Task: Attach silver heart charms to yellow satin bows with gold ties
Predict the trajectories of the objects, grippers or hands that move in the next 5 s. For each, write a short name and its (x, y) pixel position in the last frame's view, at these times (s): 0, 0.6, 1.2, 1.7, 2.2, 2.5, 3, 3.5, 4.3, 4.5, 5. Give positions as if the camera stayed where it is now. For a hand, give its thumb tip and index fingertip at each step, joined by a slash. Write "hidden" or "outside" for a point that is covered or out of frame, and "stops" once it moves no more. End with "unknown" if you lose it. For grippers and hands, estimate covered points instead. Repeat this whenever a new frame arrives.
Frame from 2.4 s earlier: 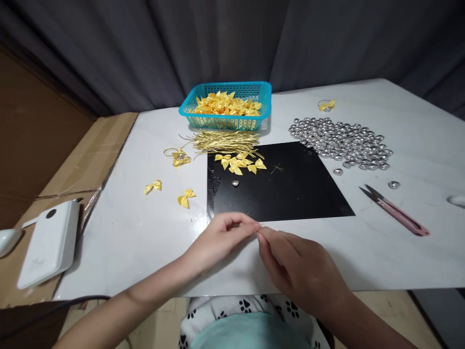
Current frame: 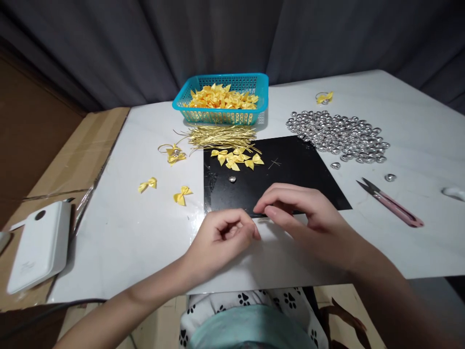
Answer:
thin gold thread: (254, 219) (254, 223) (255, 217) (255, 211) (251, 215) (252, 215) (253, 211) (256, 221) (252, 222) (271, 211) (339, 205)
left hand: (255, 225)/(254, 243) (253, 227)/(250, 247) (249, 225)/(251, 242) (245, 214)/(249, 235) (246, 216)/(249, 235) (246, 217)/(249, 236) (245, 216)/(249, 236) (246, 214)/(248, 237) (253, 221)/(255, 247) (256, 229)/(261, 251) (231, 277)/(235, 305)
right hand: (268, 206)/(261, 220) (258, 225)/(256, 228) (261, 212)/(266, 225) (265, 204)/(262, 213) (255, 221)/(249, 219) (256, 216)/(250, 208) (262, 208)/(256, 202) (253, 227)/(244, 209) (255, 210)/(251, 222) (279, 194)/(278, 202) (376, 149)/(398, 158)

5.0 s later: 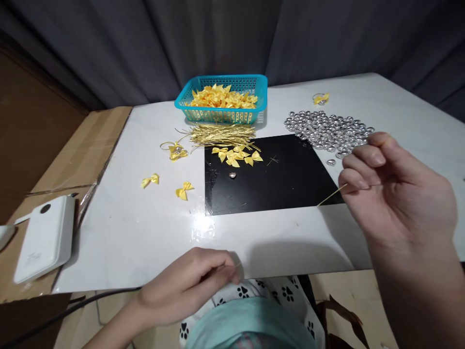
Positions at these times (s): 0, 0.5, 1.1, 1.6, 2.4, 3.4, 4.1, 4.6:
thin gold thread: (332, 195) (319, 199) (298, 198) (284, 193) (265, 198) (240, 220) (188, 246) (225, 241)
left hand: (232, 263)/(236, 289) (208, 270)/(209, 272) (296, 207)/(295, 214) (244, 205)/(241, 212) (162, 220)/(156, 234) (199, 233)/(202, 231) (160, 259)/(167, 256) (181, 247)/(184, 250)
right hand: (365, 143)/(383, 150) (345, 152)/(358, 159) (315, 142)/(325, 146) (335, 142)/(346, 147) (370, 162)/(383, 164) (279, 198)/(277, 206) (210, 242)/(204, 239) (275, 236)/(268, 228)

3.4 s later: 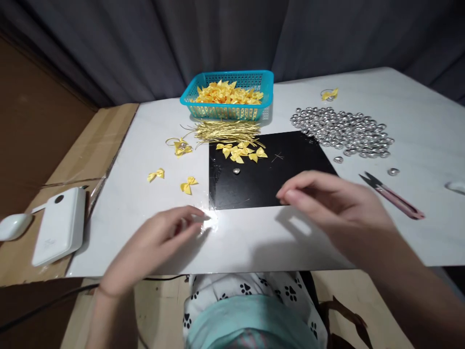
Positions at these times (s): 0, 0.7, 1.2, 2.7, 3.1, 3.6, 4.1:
thin gold thread: (243, 212) (192, 237) (229, 234) (202, 237) (201, 237) (211, 232) (211, 232)
left hand: (203, 225)/(206, 223) (166, 249)/(173, 246) (186, 238)/(188, 241) (168, 237)/(169, 244) (182, 240)/(186, 236) (207, 233)/(208, 240) (204, 234)/(205, 242)
right hand: (283, 190)/(282, 198) (214, 234)/(208, 231) (278, 230)/(272, 223) (215, 228)/(214, 239) (215, 229)/(213, 238) (217, 229)/(214, 237) (218, 227)/(216, 237)

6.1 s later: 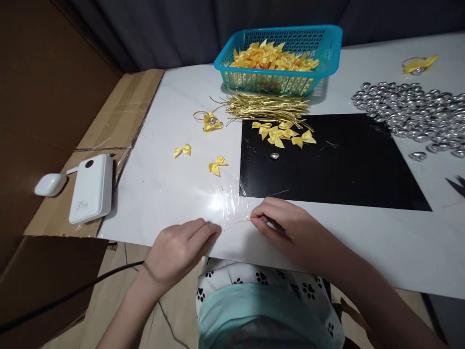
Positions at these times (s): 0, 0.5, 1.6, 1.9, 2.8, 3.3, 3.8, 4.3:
thin gold thread: (237, 223) (234, 224) (245, 221) (252, 218) (262, 216) (270, 217) (273, 215) (262, 216)
left hand: (215, 231)/(215, 231) (207, 227)/(207, 228) (237, 231)/(235, 211) (250, 220)/(252, 229) (231, 212)/(228, 222) (232, 214)/(228, 222) (233, 218)/(231, 219) (228, 219)/(228, 220)
right hand: (257, 219)/(257, 230) (257, 218)/(258, 229) (256, 218)/(254, 229) (258, 217)/(256, 227) (296, 216)/(297, 228) (312, 216)/(311, 226) (319, 212)/(313, 215) (286, 212)/(284, 221)

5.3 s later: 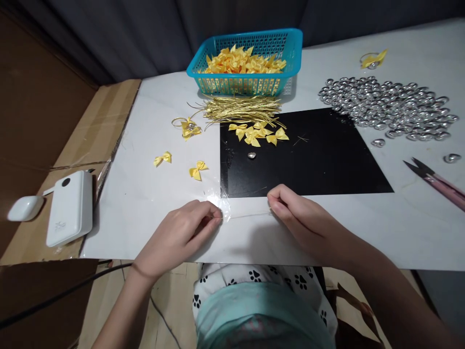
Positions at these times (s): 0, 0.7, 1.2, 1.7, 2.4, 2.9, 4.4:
thin gold thread: (247, 215) (267, 210) (261, 207) (270, 206) (248, 195) (237, 196) (263, 181)
left hand: (219, 218)/(218, 224) (269, 214)/(264, 217) (259, 207)/(260, 213) (250, 206)/(253, 216) (227, 189)/(227, 203) (224, 189)/(227, 199) (234, 195)/(238, 202)
right hand: (272, 201)/(280, 216) (264, 198)/(273, 220) (260, 208)/(261, 213) (298, 188)/(306, 204) unknown

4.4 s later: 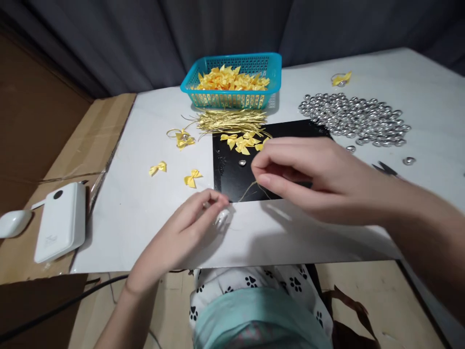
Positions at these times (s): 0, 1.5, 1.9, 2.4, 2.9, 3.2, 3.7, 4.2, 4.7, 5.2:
thin gold thread: (251, 186) (261, 167) (237, 156) (280, 79) (302, 71) (296, 70) (292, 96) (300, 56) (270, 104) (291, 111)
left hand: (226, 200)/(231, 206) (238, 159)/(232, 188) (232, 135)/(229, 169) (213, 139)/(213, 167) (247, 164)/(243, 149) (275, 121)/(275, 118) (277, 99)/(272, 120) (265, 41)/(255, 69) (273, 44)/(269, 70) (279, 45)/(268, 73)
right hand: (259, 178)/(265, 190) (303, 119)/(320, 130) (244, 164)/(232, 154) (303, 59)/(296, 72) (288, 34)/(289, 72) unknown

